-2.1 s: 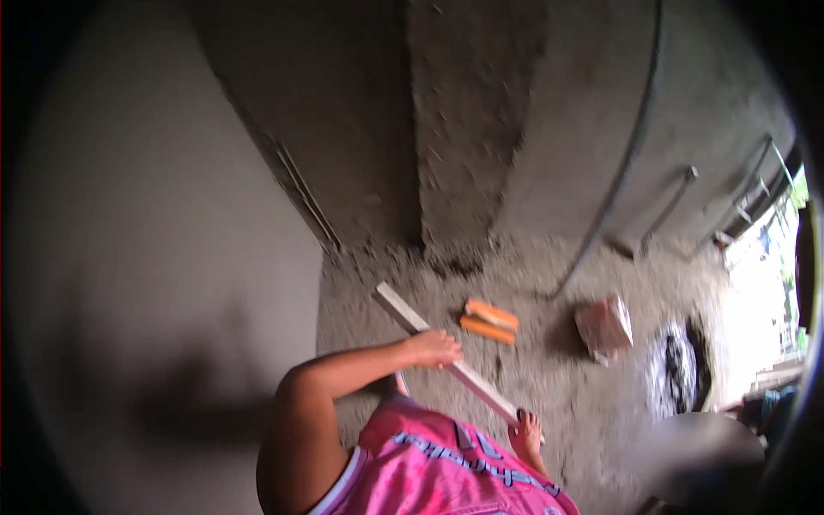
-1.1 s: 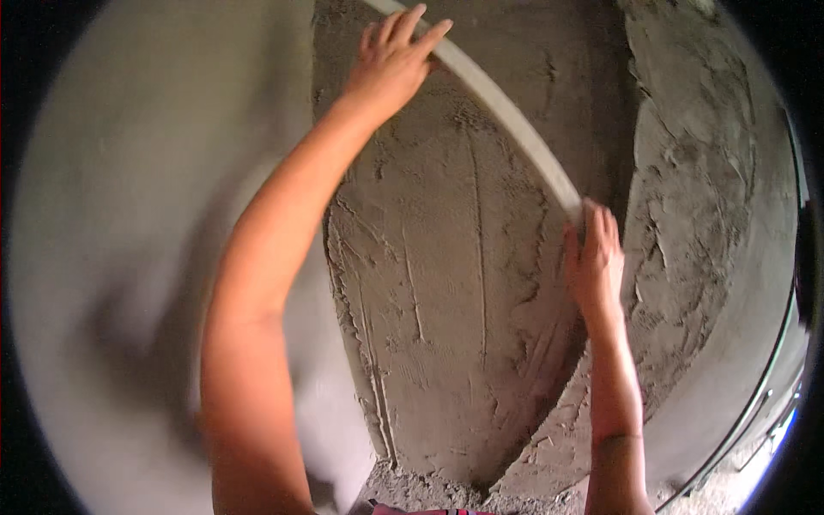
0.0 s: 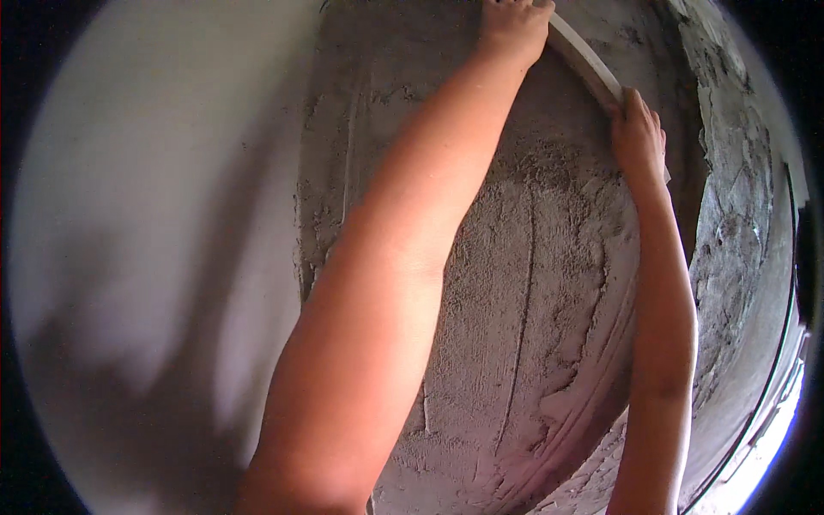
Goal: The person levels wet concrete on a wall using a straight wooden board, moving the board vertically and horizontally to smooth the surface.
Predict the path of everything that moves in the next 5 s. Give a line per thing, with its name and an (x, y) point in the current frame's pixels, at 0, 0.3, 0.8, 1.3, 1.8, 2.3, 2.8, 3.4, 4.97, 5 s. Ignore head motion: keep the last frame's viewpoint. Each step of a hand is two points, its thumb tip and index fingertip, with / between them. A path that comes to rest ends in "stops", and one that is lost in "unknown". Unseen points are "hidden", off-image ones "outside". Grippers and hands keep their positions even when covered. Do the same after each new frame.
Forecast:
long straight screed board: (554, 24) (547, 31) (526, 72) (519, 8) (476, 33) (465, 55) (460, 106) (448, 201) (495, 22) (502, 23)
left hand: (545, 15)/outside (539, 24)/(547, 8) (528, 90)/(542, 65) (511, 11)/outside (455, 32)/outside (461, 63)/(452, 21) (465, 126)/(455, 84) (454, 229)/(447, 184) (463, 52)/(444, 33) (469, 49)/(451, 30)
right hand: (620, 110)/(626, 96) (624, 124)/(627, 100) (606, 192)/(614, 167) (624, 127)/(628, 104) (594, 153)/(598, 130) (601, 195)/(606, 168) (595, 258)/(601, 229) (575, 338)/(580, 313) (538, 15)/outside (541, 13)/outside

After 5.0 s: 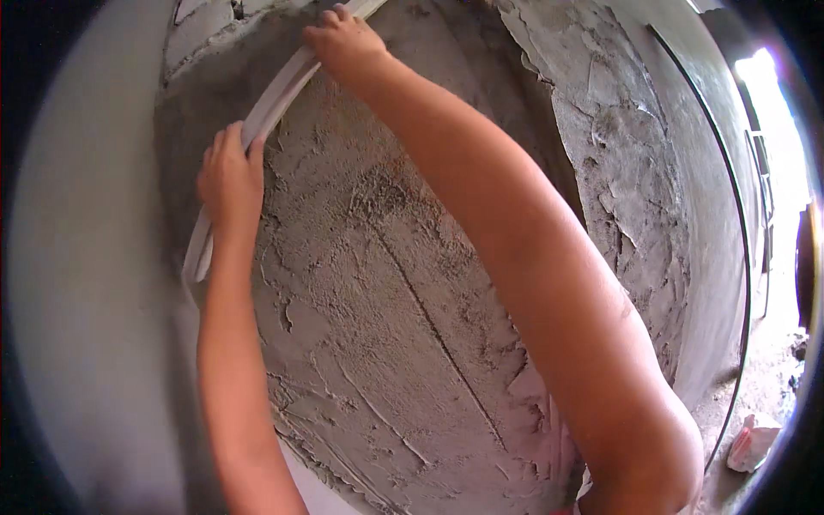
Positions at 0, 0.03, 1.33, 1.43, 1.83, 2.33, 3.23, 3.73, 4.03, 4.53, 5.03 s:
long straight screed board: (281, 90) (288, 86) (317, 109) (317, 125) (330, 161) (317, 105) (317, 86) (330, 146) (320, 140) (330, 164) (360, 236)
left hand: (261, 140)/(241, 131) (265, 133)/(246, 124) (290, 164)/(272, 150) (292, 180)/(273, 165) (299, 226)/(280, 211) (293, 153)/(273, 142) (295, 133)/(275, 124) (307, 203)/(288, 188) (297, 202)/(277, 188) (306, 224)/(286, 210) (320, 310)/(301, 295)
right hand: (319, 55)/(312, 40) (322, 51)/(317, 36) (342, 73)/(337, 55) (348, 85)/(337, 67) (364, 128)/(348, 106) (344, 68)/(338, 48) (336, 55)/(333, 33) (361, 106)/(355, 88) (351, 98)/(341, 79) (367, 125)/(353, 105) (385, 223)/(372, 199)

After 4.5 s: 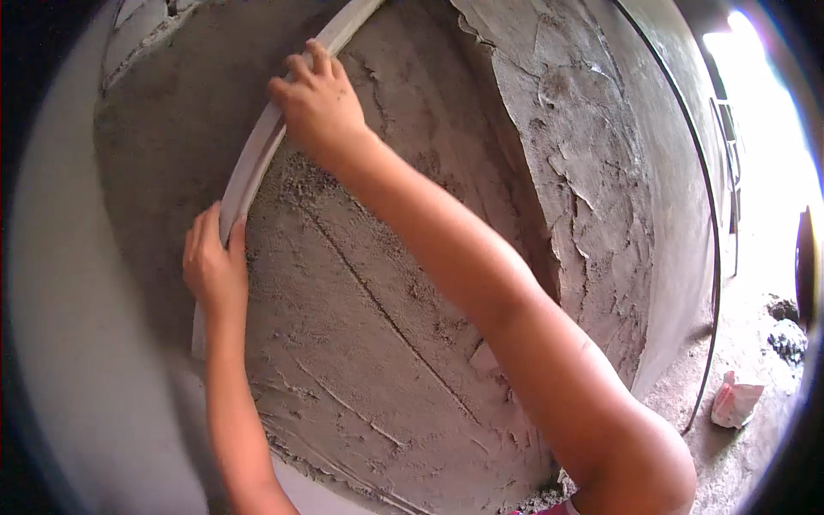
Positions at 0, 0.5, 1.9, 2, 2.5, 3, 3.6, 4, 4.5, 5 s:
long straight screed board: (256, 152) (293, 223) (339, 272) (346, 283) (397, 326) (429, 420) (631, 450) (674, 472) (690, 487) (607, 497)
left hand: (238, 218)/(218, 206) (264, 305)/(243, 292) (307, 361)/(286, 347) (315, 373)/(296, 360) (354, 422)/(335, 413) (448, 479)/(432, 474) (558, 492)/(557, 483) outside/(577, 507) outside outside
right hand: (292, 106)/(277, 88) (316, 206)/(300, 183) (355, 273)/(343, 257) (363, 291)/(350, 273) (402, 367)/(388, 352) (469, 478)/(461, 468) (602, 483)/(627, 468) (653, 495)/(672, 475) (683, 495)/(693, 481) (646, 471)/(642, 468)

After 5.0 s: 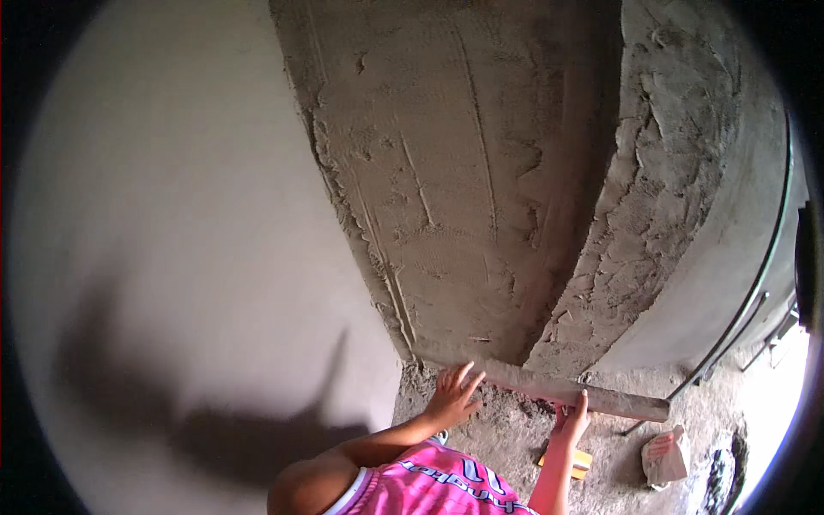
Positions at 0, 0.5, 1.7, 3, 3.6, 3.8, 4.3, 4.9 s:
long straight screed board: (547, 388) (457, 276) (407, 228) (443, 161) (424, 123) (410, 113) (403, 85) (402, 37)
left hand: (480, 402)/(482, 373) (439, 286)/(414, 258) (385, 215)/(368, 213) (370, 184)/(385, 181) (372, 165)/(389, 160) (362, 158)/(384, 155) (357, 128)/(380, 125) (351, 72)/(373, 70)
right hand: (586, 394)/(585, 392) (529, 310)/(520, 308) (470, 260)/(462, 263) (512, 164)/(527, 176) (489, 91)/(465, 75) (474, 71)/(451, 60) (476, 33)/(454, 22) outside

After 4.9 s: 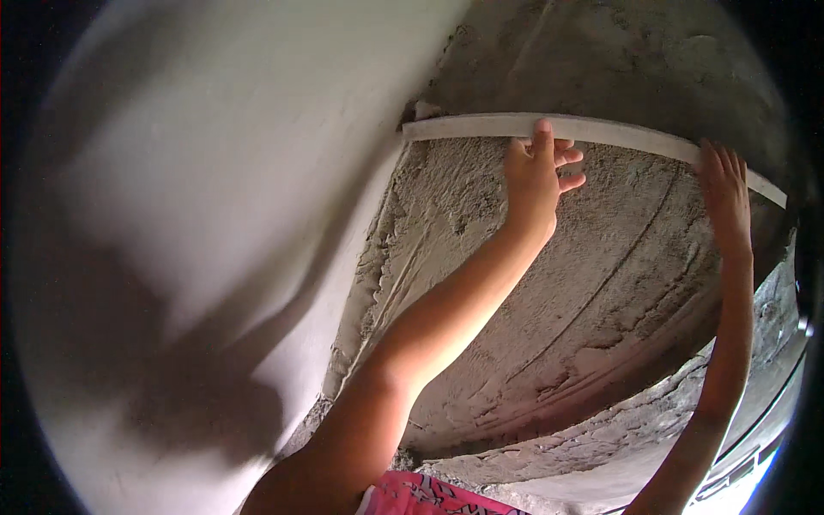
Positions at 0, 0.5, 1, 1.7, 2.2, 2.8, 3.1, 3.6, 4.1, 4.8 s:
long straight screed board: (612, 133) (655, 88) (612, 385) (470, 481) (493, 450) (539, 393) (631, 300) (734, 203) (716, 125) (724, 115)
left hand: (543, 123)/(557, 139) (596, 63)/(599, 81) (454, 380)/(473, 402) (412, 443)/(409, 449) (479, 475)/(498, 459) (513, 385)/(542, 379) (610, 270)/(644, 275) (728, 213)/(756, 214) (746, 122)/(757, 92) unknown
right hand: (710, 167)/(709, 140) (739, 147)/(739, 118) (619, 398)/(615, 377) (476, 509)/(486, 503) (487, 481)/(503, 472) (539, 455)/(560, 441) (595, 409)/(623, 393) (606, 297)/(644, 295) (541, 356)/(575, 332) (464, 477)/(473, 471)

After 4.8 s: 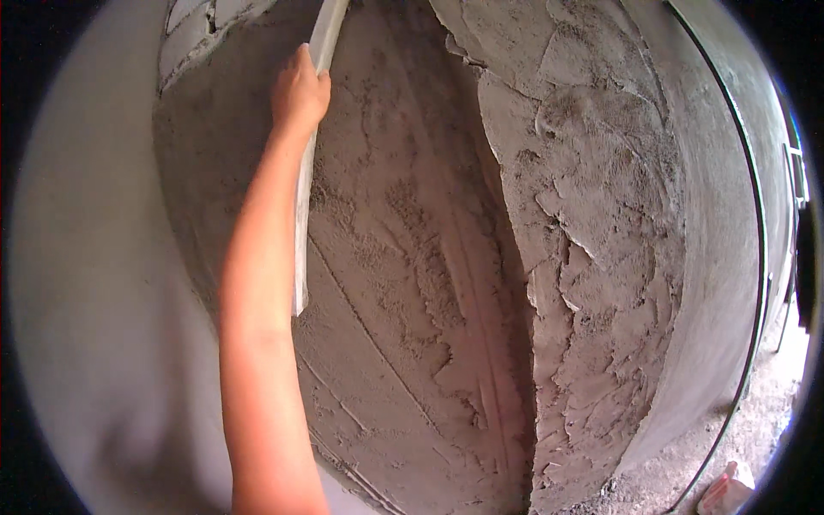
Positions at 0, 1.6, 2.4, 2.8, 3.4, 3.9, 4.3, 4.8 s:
long straight screed board: (309, 116) (307, 120) (321, 211) (335, 263) (337, 343) (347, 242) (362, 292) (380, 363)
left hand: (326, 71)/(303, 45) (321, 99)/(306, 68) (332, 197)/(318, 163) (346, 260)/(334, 226) (345, 340)/(331, 315) (358, 234)/(342, 199) (375, 286)/(360, 254) (390, 362)/(379, 339)
right hand: outside/(536, 505) outside outside outside outside outside stops

